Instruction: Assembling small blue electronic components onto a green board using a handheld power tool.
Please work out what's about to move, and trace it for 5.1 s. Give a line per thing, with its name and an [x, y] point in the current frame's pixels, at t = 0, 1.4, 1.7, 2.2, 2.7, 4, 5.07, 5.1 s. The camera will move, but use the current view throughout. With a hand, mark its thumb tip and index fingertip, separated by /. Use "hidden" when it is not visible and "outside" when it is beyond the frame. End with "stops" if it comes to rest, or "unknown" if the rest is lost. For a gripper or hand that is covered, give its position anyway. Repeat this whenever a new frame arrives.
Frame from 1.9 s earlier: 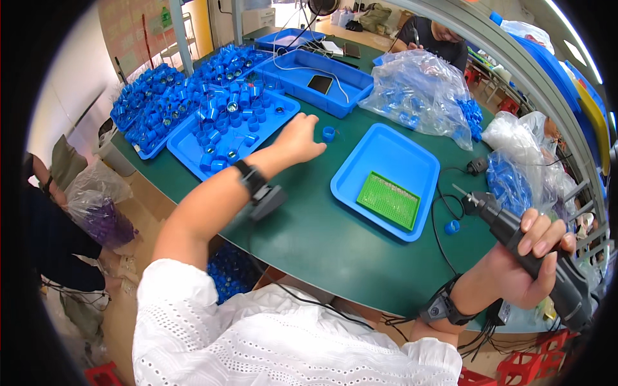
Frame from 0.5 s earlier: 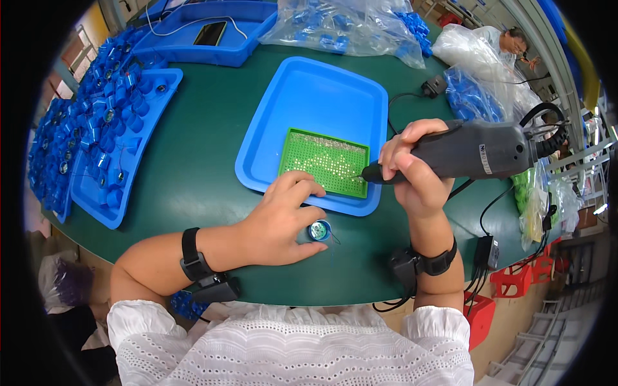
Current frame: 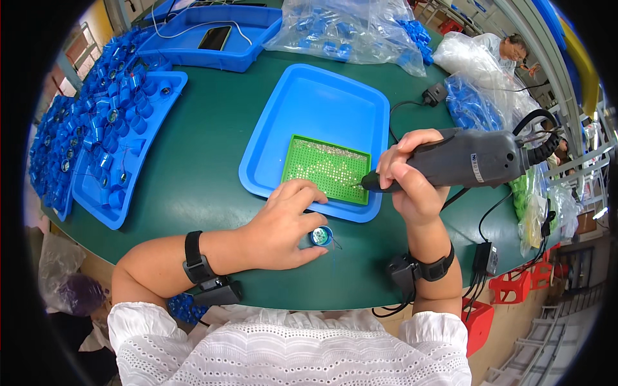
dark gray electric screwdriver: [459, 160] [462, 208] [461, 213] [459, 207] [468, 235] [461, 237] [469, 237] [469, 237]
left hand: [318, 250]/[322, 226] [321, 225]/[323, 217] [320, 223]/[321, 218] [322, 219]/[325, 212] [321, 228]/[320, 224] [326, 226]/[325, 220] [324, 228]/[328, 209] [323, 228]/[327, 209]
right hand: [398, 166]/[404, 144] [442, 215]/[447, 176] [440, 221]/[446, 181] [439, 218]/[445, 180] [414, 246]/[433, 215] [412, 244]/[428, 214] [428, 244]/[445, 212] unknown

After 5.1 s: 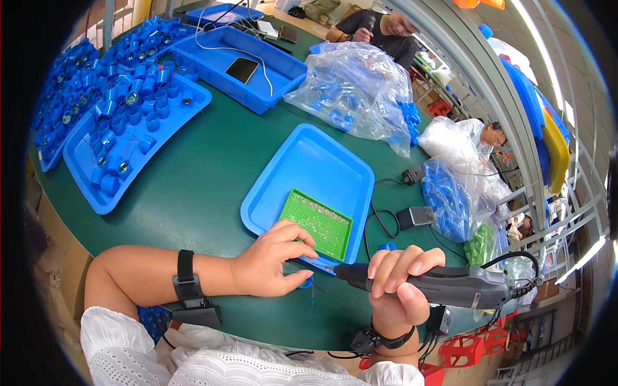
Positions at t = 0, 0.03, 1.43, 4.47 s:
dark gray electric screwdriver: [435, 285] [435, 285] [451, 283] [450, 277]
left hand: [306, 274]/[314, 258] [306, 273]/[313, 258] [307, 289]/[315, 255] [300, 287]/[301, 267]

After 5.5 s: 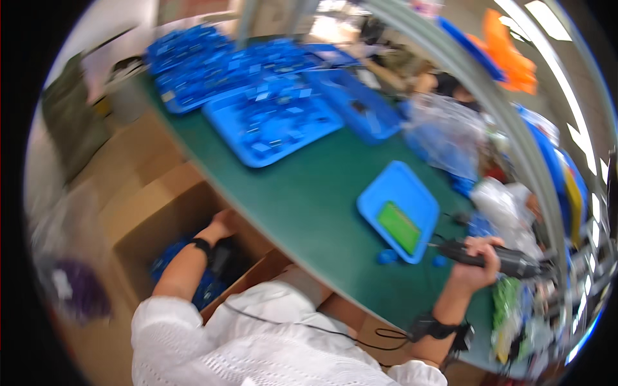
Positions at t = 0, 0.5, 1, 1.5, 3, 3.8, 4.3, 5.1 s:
dark gray electric screwdriver: [492, 259] [492, 261] [482, 251] [481, 246] [486, 225] [500, 249] [499, 244] [492, 261]
open cardboard box of blue caps: [188, 253] [197, 242] [175, 253] [152, 277] [147, 280] [146, 309] stops
left hand: [236, 223]/[238, 218] [256, 208]/[259, 195] [244, 231]/[234, 225] [219, 237]/[211, 227] [179, 219]/[167, 215] [140, 243]/[131, 249] [210, 226]/[203, 210] [337, 247]/[345, 227]
right hand: [487, 250]/[495, 237] [494, 255]/[500, 245] [498, 242]/[498, 235] [493, 237]/[495, 230] [505, 211]/[504, 208] [511, 239]/[512, 231] [514, 235]/[514, 229] [491, 252]/[496, 242]

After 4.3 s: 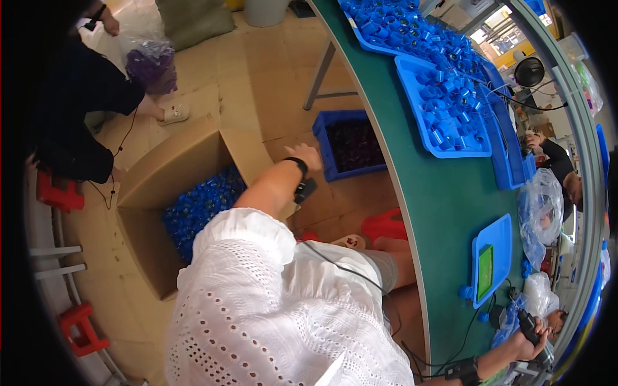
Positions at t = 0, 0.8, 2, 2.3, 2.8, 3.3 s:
dark gray electric screwdriver: [532, 333] [524, 344] [524, 340] [530, 331] [525, 323] [517, 322]
left hand: [313, 167]/[312, 147] [470, 274]/[485, 261] [457, 279]/[481, 273] [454, 293]/[470, 282] [453, 293]/[464, 285] [452, 293]/[462, 285]
right hand: [544, 333]/[547, 330] [529, 336]/[536, 331] [526, 334]/[533, 328] [531, 329]/[538, 321] [515, 316]/[522, 311] [502, 307]/[511, 303]

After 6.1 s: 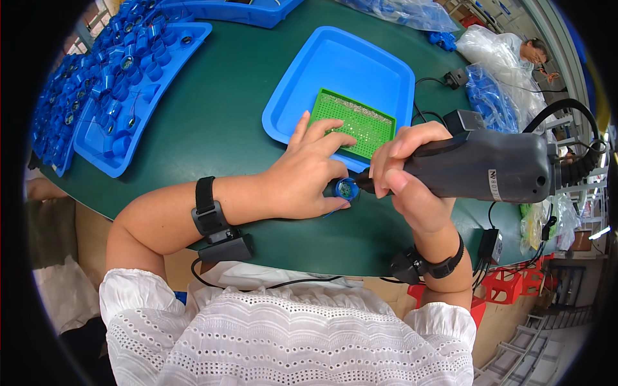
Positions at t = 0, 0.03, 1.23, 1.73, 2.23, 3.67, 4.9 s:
dark gray electric screwdriver: [468, 167] [468, 167] [489, 198] [504, 196] [510, 187] [509, 193] [484, 201]
left hand: [339, 203]/[341, 181] [340, 203]/[340, 181] [335, 206]/[340, 181] [322, 224]/[352, 177] [349, 173]/[349, 162] [348, 173]/[353, 165] [361, 171]/[357, 170]
right hand: [389, 177]/[398, 147] [389, 178]/[398, 148] [436, 197]/[454, 167] [481, 197]/[493, 168] [488, 184]/[500, 152] [494, 192]/[507, 161] [482, 196]/[490, 171]

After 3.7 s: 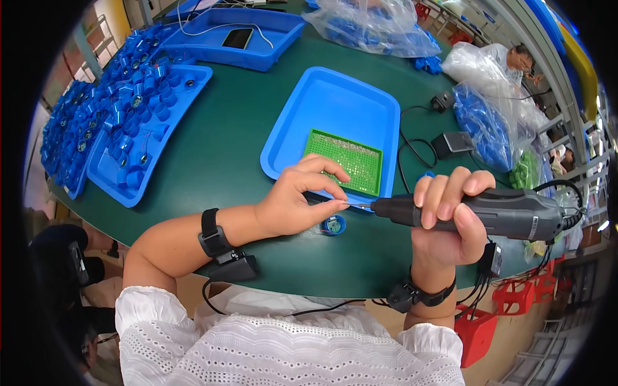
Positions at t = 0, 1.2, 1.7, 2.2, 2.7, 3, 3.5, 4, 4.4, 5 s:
dark gray electric screwdriver: [478, 212] [454, 223] [449, 229] [465, 228] [445, 214] [436, 208] [432, 202] [428, 201] [426, 198] [489, 189]
left hand: [339, 208]/[342, 201] [350, 205]/[346, 205] [340, 207]/[336, 204] [332, 247]/[333, 211] [331, 239]/[329, 222] [330, 240]/[332, 222] [331, 239]/[332, 222] [330, 239]/[334, 221] [331, 237]/[336, 220] [332, 246]/[339, 218]
right hand: [463, 213]/[474, 184] [451, 219]/[457, 195] [439, 223]/[456, 195] [449, 229]/[461, 198] [383, 220]/[396, 195] [371, 216]/[380, 190] [367, 214]/[375, 186] [364, 213]/[373, 188] [358, 214]/[369, 195] [461, 189]/[462, 153]

